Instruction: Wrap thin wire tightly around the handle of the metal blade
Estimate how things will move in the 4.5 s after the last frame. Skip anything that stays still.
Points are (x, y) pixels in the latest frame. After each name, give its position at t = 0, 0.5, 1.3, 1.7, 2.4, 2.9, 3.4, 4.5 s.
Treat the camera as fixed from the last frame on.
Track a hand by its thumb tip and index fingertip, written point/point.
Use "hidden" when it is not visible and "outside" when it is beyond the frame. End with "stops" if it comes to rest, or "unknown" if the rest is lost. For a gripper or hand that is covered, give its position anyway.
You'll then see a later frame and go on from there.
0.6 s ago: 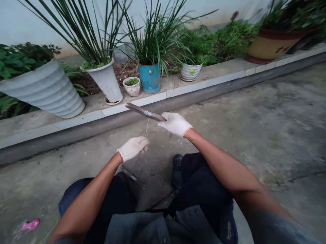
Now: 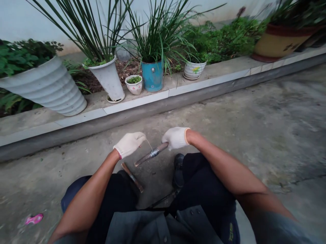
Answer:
brown stick wrapped with silver wire: (153, 154) (150, 116) (144, 132) (150, 116) (143, 132) (150, 126) (142, 142) (150, 150)
wooden stick spool with wire: (132, 177) (133, 177) (131, 179) (131, 178) (136, 175) (135, 170) (138, 167) (131, 170)
thin silver wire: (149, 144) (149, 129) (147, 137) (149, 130) hidden hidden hidden (146, 142)
left hand: (145, 138)/(143, 144) (151, 140)/(151, 144) (149, 140)/(148, 146) (151, 139)/(151, 143) (148, 134)/(144, 142) (147, 135)/(141, 141) (145, 136)/(139, 140) (143, 136)/(140, 141)
right hand: (171, 148)/(169, 148) (163, 123)/(165, 123) (160, 139)/(163, 137) (166, 118)/(165, 118) (161, 136)/(162, 134) (163, 123)/(163, 125) (161, 144)/(162, 140) (167, 147)/(167, 146)

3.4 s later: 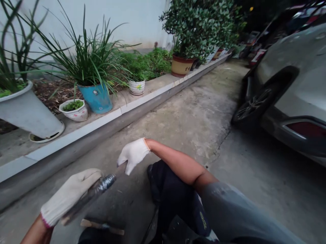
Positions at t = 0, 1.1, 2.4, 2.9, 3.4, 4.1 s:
brown stick wrapped with silver wire: (103, 186) (117, 188) (118, 182) (110, 154) (122, 195) (109, 142)
wooden stick spool with wire: (104, 226) (95, 236) (94, 241) (96, 233) (89, 236) (97, 230)
thin silver wire: hidden (109, 181) (113, 177) (114, 167) (115, 187) (111, 160)
left hand: (104, 177)/(98, 185) (103, 175)/(101, 183) (109, 177)/(110, 183) (117, 179)/(120, 184) (109, 184)/(110, 189) (115, 179)/(119, 182)
right hand: (127, 176)/(127, 170) (134, 174)/(135, 171) (134, 174)/(136, 169) (128, 150)/(129, 149) (138, 178)/(138, 175) (124, 145)/(124, 143)

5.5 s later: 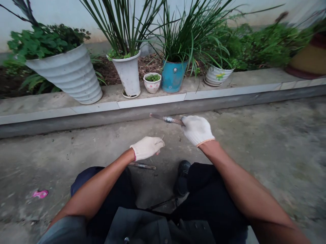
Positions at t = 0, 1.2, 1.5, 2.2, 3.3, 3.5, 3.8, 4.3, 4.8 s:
brown stick wrapped with silver wire: (168, 119) (169, 116) (170, 145) (171, 111) (164, 122) (163, 128) (163, 130) (159, 136) (157, 130)
wooden stick spool with wire: (142, 165) (145, 160) (142, 164) (143, 165) (145, 171) (144, 171) (144, 172) (145, 171) (147, 171)
thin silver wire: (165, 133) (165, 132) (164, 141) (165, 127) (163, 131) (162, 135) (161, 137) (161, 141) (159, 137)
left hand: (163, 144)/(161, 151) (161, 146)/(159, 152) (158, 140)/(156, 144) (162, 144)/(160, 151) (162, 139)/(157, 147) (161, 142)/(157, 149) (160, 143)/(156, 150) (160, 145)/(156, 152) (159, 143)/(154, 150)
right hand: (185, 125)/(184, 125) (183, 124)/(184, 125) (188, 145)/(186, 145) (180, 124)/(183, 125) (177, 132)/(180, 133) (180, 133)/(179, 133) (181, 134)/(178, 134) (177, 139)/(175, 138) (175, 136)/(173, 135)

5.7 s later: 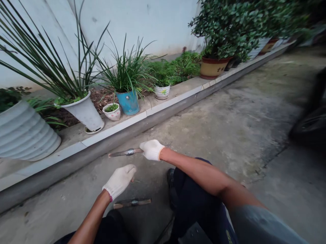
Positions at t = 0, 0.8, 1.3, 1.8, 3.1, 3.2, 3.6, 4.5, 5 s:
brown stick wrapped with silver wire: (128, 152) (131, 152) (139, 167) (127, 149) (129, 137) (131, 135) (140, 159) (140, 146) (145, 178)
wooden stick spool with wire: (133, 203) (132, 206) (133, 208) (134, 207) (137, 205) (137, 203) (131, 209) (126, 218) (122, 224)
thin silver wire: (131, 161) (134, 160) (135, 163) (130, 157) (131, 150) (132, 149) (135, 161) (138, 158) (138, 171)
left hand: (135, 168)/(135, 177) (136, 167)/(138, 172) (131, 164)/(129, 173) (135, 162)/(136, 164) (135, 161)/(133, 167) (136, 162)/(135, 167) (134, 165)/(133, 173) (138, 168)/(142, 171) (133, 167)/(132, 174)
right hand: (144, 153)/(143, 152) (148, 148)/(147, 149) (151, 158)/(150, 159) (141, 155)/(144, 153) (142, 143)/(143, 142) (146, 139)/(145, 138) (152, 155)/(152, 156) (152, 146)/(152, 145) (158, 168)/(156, 169)

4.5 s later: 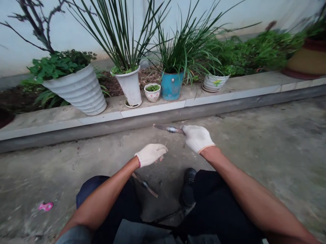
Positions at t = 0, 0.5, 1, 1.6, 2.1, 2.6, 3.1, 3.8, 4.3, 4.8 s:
brown stick wrapped with silver wire: (171, 129) (168, 161) (172, 126) (168, 154) (170, 127) (165, 154) (170, 137) (168, 128) (170, 144) (168, 137)
wooden stick spool with wire: (145, 184) (141, 187) (138, 189) (137, 190) (138, 185) (138, 187) (139, 188) (137, 184) (136, 189) (136, 187)
thin silver wire: (168, 141) (164, 152) (167, 138) (166, 138) (166, 138) (164, 148) (167, 143) (165, 138) hidden hidden
left hand: (166, 150)/(168, 153) (161, 146)/(158, 152) (165, 149)/(162, 157) (163, 147)/(162, 153) (163, 149)/(161, 155) (161, 145)/(158, 152) (164, 149)/(160, 156) (166, 148)/(164, 154) (163, 150)/(160, 157) (163, 144)/(162, 151)
right hand: (185, 134)/(185, 134) (185, 158)/(182, 158) (187, 131)/(186, 131) (180, 158)/(180, 157) (187, 132)/(185, 132) (181, 157)/(180, 155) (186, 141)/(185, 139) (179, 137)/(179, 136) (185, 142)/(184, 144) (179, 145)/(180, 144)

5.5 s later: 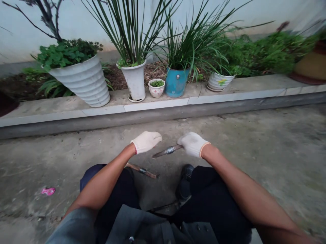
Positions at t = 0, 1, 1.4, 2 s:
brown stick wrapped with silver wire: (170, 150) (170, 154) (166, 130) (167, 154)
thin silver wire: (166, 143) (165, 148) (166, 136) (167, 150)
left hand: (161, 138)/(159, 144) (162, 143)/(158, 148) (166, 138)/(162, 146) (165, 152)/(162, 156)
right hand: (185, 146)/(183, 148) (187, 149)/(184, 150) (176, 142)/(179, 142) (182, 148)/(180, 149)

